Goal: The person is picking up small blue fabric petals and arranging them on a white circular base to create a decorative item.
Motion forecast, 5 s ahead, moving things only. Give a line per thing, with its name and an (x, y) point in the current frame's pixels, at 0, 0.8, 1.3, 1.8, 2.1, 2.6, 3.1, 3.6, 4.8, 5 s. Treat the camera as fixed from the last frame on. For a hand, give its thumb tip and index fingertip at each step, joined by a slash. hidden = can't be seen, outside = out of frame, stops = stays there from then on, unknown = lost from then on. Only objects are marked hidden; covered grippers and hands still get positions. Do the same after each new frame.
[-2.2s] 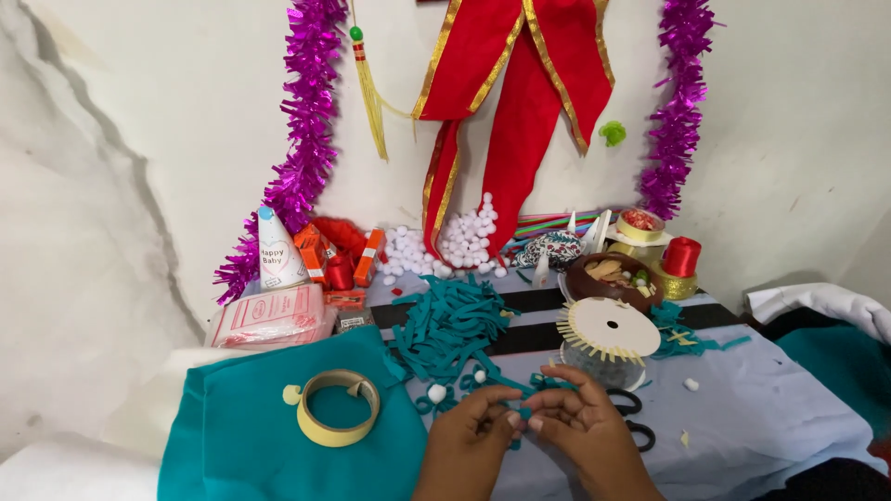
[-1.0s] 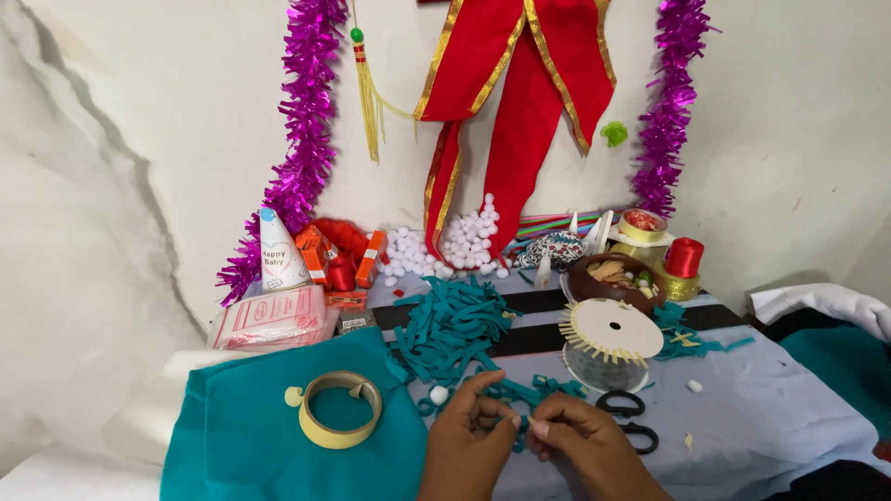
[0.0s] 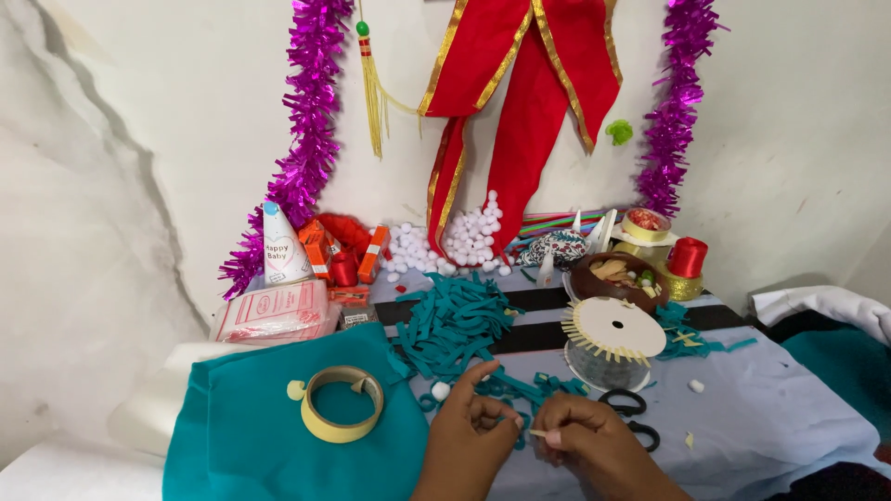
teal fabric strip: (523, 422) (527, 423) (528, 423) (524, 417) (524, 417) (522, 412) (523, 414) (543, 374) hidden hidden
left hand: (517, 412)/(496, 361) (524, 415)/(499, 359) (528, 409)/(500, 356) (518, 404)/(491, 356) (517, 405)/(491, 357) (517, 401)/(497, 358) (519, 405)/(495, 360) (467, 383)/(471, 357) (458, 379)/(460, 372) (457, 368)/(456, 377)
right hand: (543, 429)/(552, 438) (533, 414)/(544, 430) (530, 409)/(543, 428) (535, 410)/(545, 422) (535, 410)/(534, 418) (530, 409)/(519, 404) (531, 415)/(521, 416) (558, 376)/(556, 371) (653, 378)/(644, 348) (650, 371)/(649, 369)

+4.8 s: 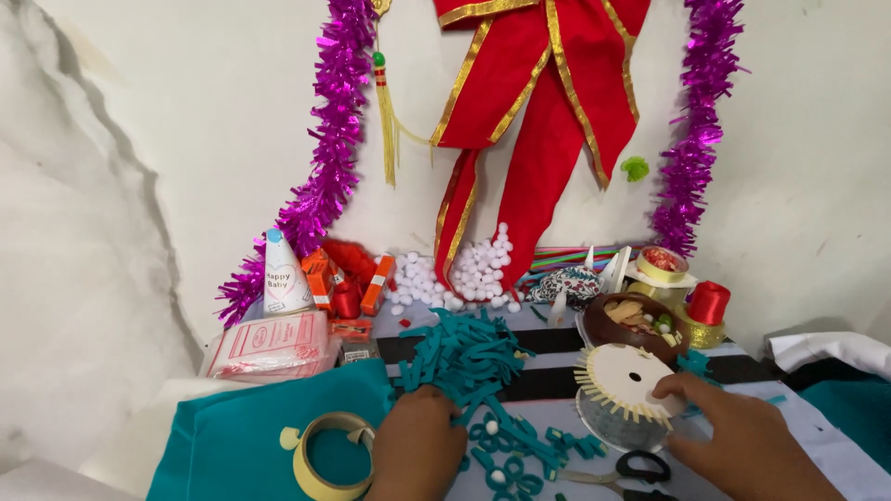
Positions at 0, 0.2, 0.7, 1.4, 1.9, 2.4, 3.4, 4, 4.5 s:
teal fabric strip: hidden hidden (458, 403) (509, 425) (536, 448) (538, 448) (525, 441) (531, 457) (531, 455)
small piece of cream tape: hidden hidden (658, 403) (547, 456) (554, 444) (550, 447) (551, 465) stops
left hand: (451, 426)/(453, 417) (451, 413)/(450, 422) (452, 400)/(463, 392) (495, 429)/(516, 401) (515, 444)/(541, 432) (524, 441)/(536, 430) (516, 438)/(516, 418) (523, 448)/(511, 410) (522, 445)/(504, 412)
right hand: (662, 436)/(652, 400) (658, 426)/(658, 423) (660, 390)/(659, 407) (551, 450)/(550, 458) (558, 451)/(554, 451) (556, 451)/(554, 453) (561, 450)/(559, 449) (562, 456)/(561, 450) (558, 457)/(557, 453)

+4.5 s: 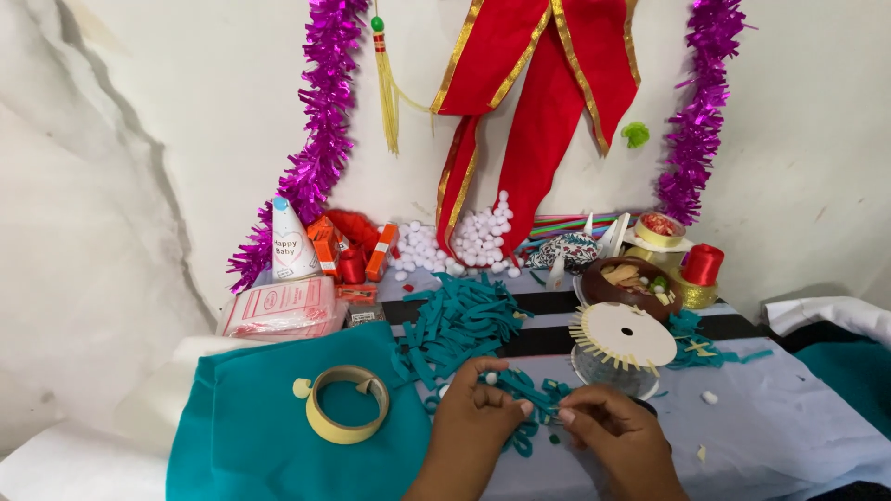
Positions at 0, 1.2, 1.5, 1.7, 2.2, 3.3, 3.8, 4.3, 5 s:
left hand: (529, 400)/(512, 371) (531, 398)/(507, 360) (526, 396)/(504, 360) (526, 399)/(505, 357) (528, 401)/(519, 361) (529, 405)/(528, 363) (536, 408)/(542, 375) (541, 414)/(536, 365) (538, 412)/(534, 362)
right hand: (563, 411)/(562, 408) (552, 425)/(535, 412) (549, 425)/(534, 413) (546, 423)/(531, 411) (545, 417)/(539, 419) (551, 417)/(551, 412) (546, 415)/(536, 403) (553, 417)/(545, 418) (556, 408)/(550, 416)

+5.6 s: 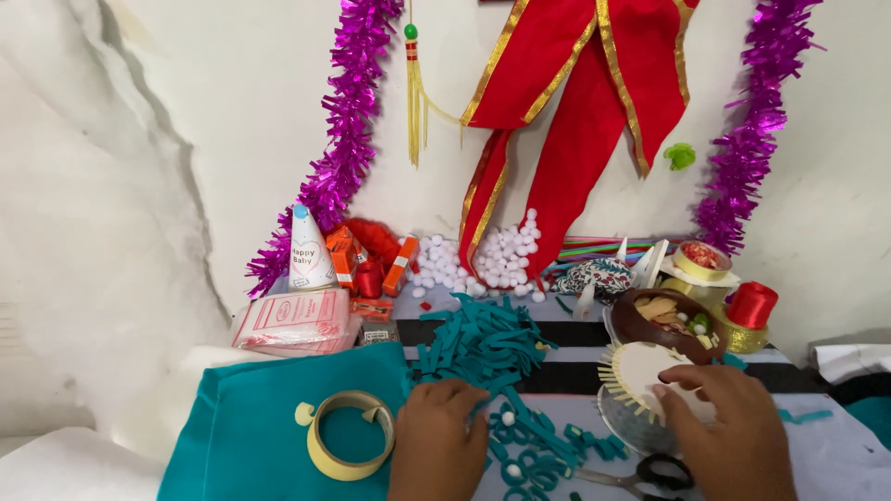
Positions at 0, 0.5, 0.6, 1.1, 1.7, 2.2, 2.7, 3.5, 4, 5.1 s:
teal fabric strip: hidden hidden hidden (556, 402) (543, 449) (536, 460) (535, 459) (539, 449) (529, 453) (532, 450)
small piece of cream tape: hidden hidden hidden hidden (702, 406) (554, 467) (555, 451) (545, 451) (529, 457) (526, 463)
left hand: (484, 413)/(487, 392) (537, 430)/(552, 432) (543, 426)/(550, 433) (539, 409)/(551, 396) (534, 450)/(549, 437) (526, 448)/(542, 448) (520, 449)/(540, 440) (529, 445)/(532, 434) (522, 447)/(529, 433) (526, 449)/(526, 439)
right hand: (661, 392)/(662, 378) (713, 417)/(707, 399) (708, 434)/(702, 409) (697, 425)/(691, 428) (708, 401)/(699, 398) (564, 469)/(562, 462) (570, 451)/(566, 445) (553, 452)/(551, 448) (547, 463)/(535, 456) (534, 481)/(529, 470)

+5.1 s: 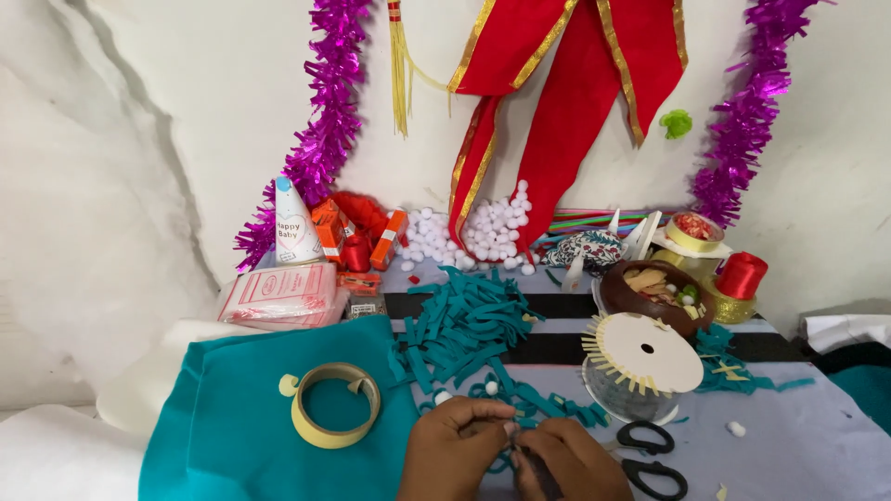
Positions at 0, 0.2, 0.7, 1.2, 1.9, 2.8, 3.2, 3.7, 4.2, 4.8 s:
teal fabric strip: (518, 424) (512, 416) (521, 430) (524, 435) (525, 439) (519, 445) (524, 431) (524, 433) (530, 435) (583, 400)
left hand: (512, 423)/(513, 413) (507, 418)/(505, 404) (520, 431)/(513, 394) (523, 424)/(516, 389) (524, 429)/(518, 389) (519, 435)/(519, 390) (521, 431)/(515, 413) (523, 433)/(517, 417) (525, 438)/(522, 403) (510, 411)/(516, 389)
right hand: (520, 454)/(515, 444) (522, 443)/(525, 431) (531, 436)/(528, 436) (530, 438)/(528, 437) (531, 440)/(525, 444) (516, 456)/(528, 404) (534, 436)/(534, 434) (533, 441)/(529, 433) (547, 439)/(542, 443) (595, 401)/(591, 396)

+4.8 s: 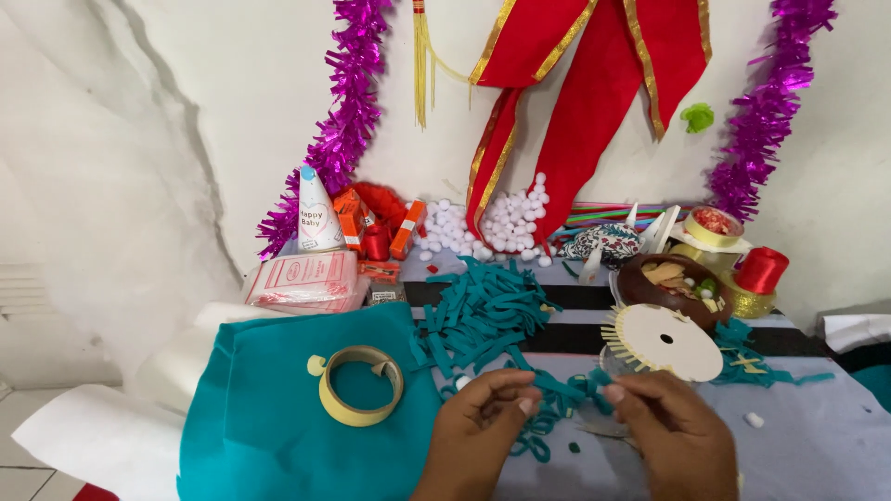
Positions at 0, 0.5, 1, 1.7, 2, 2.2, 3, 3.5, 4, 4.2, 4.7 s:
small piece of cream tape: hidden hidden hidden hidden hidden hidden (570, 442) (572, 427) (571, 418) (573, 410) (564, 412)
left hand: (530, 396)/(534, 375) (485, 314)/(496, 303) (541, 387)/(569, 376) (535, 379)/(563, 359) (542, 380)/(560, 372) (546, 382)/(560, 378) (546, 393)/(564, 389) (552, 386)/(552, 369) (552, 388)/(560, 376) stops
right hand: (612, 389)/(608, 384) (600, 392)/(608, 390) (686, 387)/(687, 352) (684, 382)/(681, 373) (698, 359)/(686, 360) (660, 393)/(658, 387) (581, 433)/(572, 433) (589, 426)/(577, 421) (588, 422)/(579, 413) (590, 413)/(576, 402) (577, 419)/(571, 405)

